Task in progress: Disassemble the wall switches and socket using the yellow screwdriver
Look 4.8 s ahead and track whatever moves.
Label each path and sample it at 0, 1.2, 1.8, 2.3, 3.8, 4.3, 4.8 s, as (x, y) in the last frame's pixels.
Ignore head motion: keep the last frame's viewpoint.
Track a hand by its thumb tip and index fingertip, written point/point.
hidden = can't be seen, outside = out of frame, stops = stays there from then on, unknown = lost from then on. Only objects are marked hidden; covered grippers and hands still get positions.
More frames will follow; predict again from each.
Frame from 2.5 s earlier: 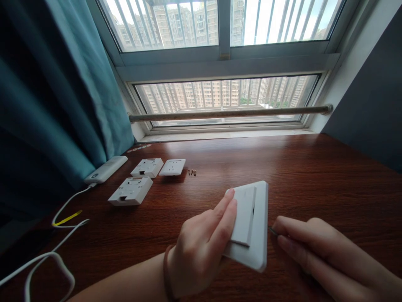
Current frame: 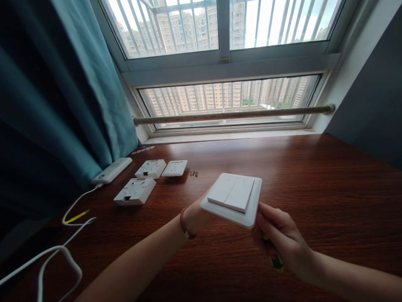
white double rocker switch: (232, 198) (231, 193) (229, 182) (240, 208) (234, 189) (230, 191) (232, 193)
yellow and black screwdriver: (268, 244) (276, 216) (281, 187) (263, 210) (258, 205) (256, 211) (251, 214)
left hand: (231, 193)/(238, 178) (235, 213)/(238, 183) (235, 197)/(236, 176) (246, 214)/(250, 202) (228, 186)/(241, 187) (234, 199)/(237, 195) (235, 196)/(236, 191)
right hand: (255, 214)/(259, 232) (255, 207)/(260, 217) (260, 188)/(262, 185) (249, 223)/(239, 188) (258, 208)/(268, 223) (251, 212)/(265, 232) (245, 210)/(260, 230)

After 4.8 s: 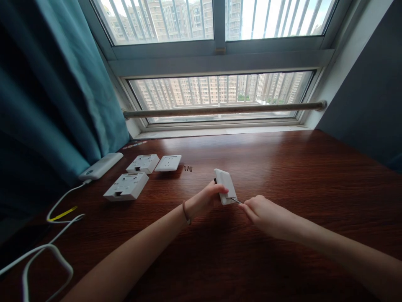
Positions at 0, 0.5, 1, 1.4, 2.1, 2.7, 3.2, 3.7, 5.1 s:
white double rocker switch: (225, 186) (220, 181) (236, 183) (232, 191) (243, 184) (248, 207) (230, 191) (225, 185) (229, 177)
yellow and black screwdriver: (244, 206) (259, 230) (265, 191) (256, 191) (270, 182) (274, 202) (290, 186) hidden (262, 218)
left hand: (228, 189)/(230, 185) (223, 179)/(227, 180) (227, 178)/(244, 190) (231, 188)/(240, 188) (244, 198)/(230, 207) (256, 229)/(239, 177) (239, 205)/(221, 173) (233, 200)/(216, 168) (236, 189)/(227, 168)
right hand: (239, 202)/(253, 221) (242, 189)/(245, 211) (245, 187)/(241, 189) (244, 189)/(242, 197) (251, 171)/(256, 189) (253, 175)/(252, 193) (272, 166)/(261, 159) unknown

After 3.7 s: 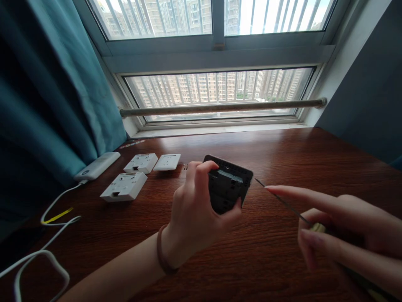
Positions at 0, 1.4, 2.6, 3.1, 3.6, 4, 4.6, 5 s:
white double rocker switch: (227, 185) (230, 176) (246, 179) (242, 177) (233, 171) (238, 180) (240, 178) (239, 177)
yellow and black screwdriver: hidden (266, 218) (271, 180) (263, 150) (236, 140) (244, 150) (246, 149) (246, 146)
left hand: (235, 199)/(218, 166) (238, 188)/(228, 167) (252, 181)/(249, 175) (245, 179)/(247, 172) (237, 168)/(237, 166) (242, 174)/(241, 171) (246, 185)/(246, 172) (244, 165)/(249, 169)

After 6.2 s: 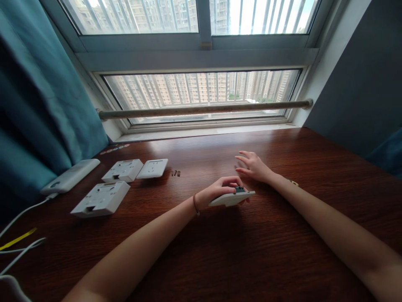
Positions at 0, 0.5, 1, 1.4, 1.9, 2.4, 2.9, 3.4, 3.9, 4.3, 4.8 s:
white double rocker switch: (232, 197) (225, 189) (237, 193) (238, 191) (239, 190) (239, 191) (242, 196) (251, 186) (229, 204) (218, 193) (215, 188)
yellow and black screwdriver: (290, 182) (273, 177) (275, 183) (279, 192) (273, 202) (274, 211) hidden (319, 189) (277, 222) (264, 212) (256, 212)
left hand: (237, 190)/(242, 191) (230, 175)/(239, 184) (244, 204)/(240, 187) (245, 203)/(240, 188) (246, 202)/(241, 188) (247, 205)/(240, 191) (242, 184)/(242, 183) (234, 177)/(238, 180) (219, 207)/(231, 199) (217, 198)/(224, 187) (213, 194)/(221, 179)
right hand: (237, 166)/(237, 156) (273, 178)/(277, 179) unknown

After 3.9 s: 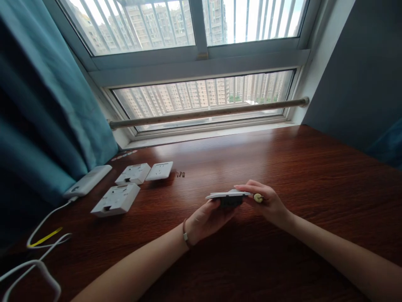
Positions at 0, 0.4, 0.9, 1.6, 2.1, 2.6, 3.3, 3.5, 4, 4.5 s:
white double rocker switch: (229, 198) (219, 189) (216, 185) (215, 185) (225, 202) (215, 184) (220, 190) (219, 192) (217, 199) (213, 193)
yellow and black screwdriver: (254, 197) (249, 194) (244, 196) (243, 197) (242, 199) (241, 206) (240, 211) (239, 212) (236, 220) (240, 221)
left hand: (219, 200)/(231, 194) (218, 193)/(224, 183) (215, 190)/(221, 177) (218, 191)/(220, 174) (227, 205)/(230, 190) (213, 186)/(221, 181) (218, 190)/(228, 189) (217, 193)/(226, 191) (219, 199)/(225, 197) (220, 197)/(220, 190)
right hand: (244, 199)/(235, 189) (247, 198)/(247, 197) (246, 197)/(253, 207) (246, 200)/(255, 212) (244, 202)/(255, 212) (244, 204)/(249, 219) (242, 210)/(246, 226) (243, 208)/(242, 226) (241, 221)/(240, 234) (242, 221)/(242, 235)

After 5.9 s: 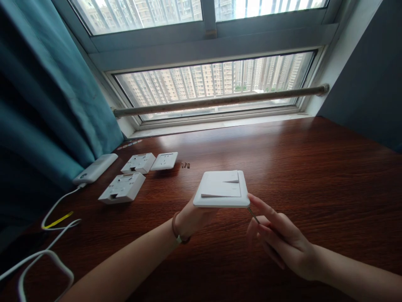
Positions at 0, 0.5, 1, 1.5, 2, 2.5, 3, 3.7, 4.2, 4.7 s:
white double rocker switch: (222, 189) (221, 190) (221, 192) (221, 195) (222, 191) (230, 192) (236, 204) (241, 213) (240, 211) (231, 205)
yellow and black screwdriver: (264, 230) (268, 241) (270, 229) (271, 241) (267, 233) (268, 176) (268, 193) stops
right hand: (262, 228)/(251, 195) (270, 241)/(260, 205) (273, 238)/(264, 200) (264, 219)/(251, 189) (260, 217)/(251, 188) (270, 177)/(268, 169) (261, 185)/(258, 171) (244, 230)/(241, 188) (245, 234)/(239, 185) (235, 230)/(232, 178)

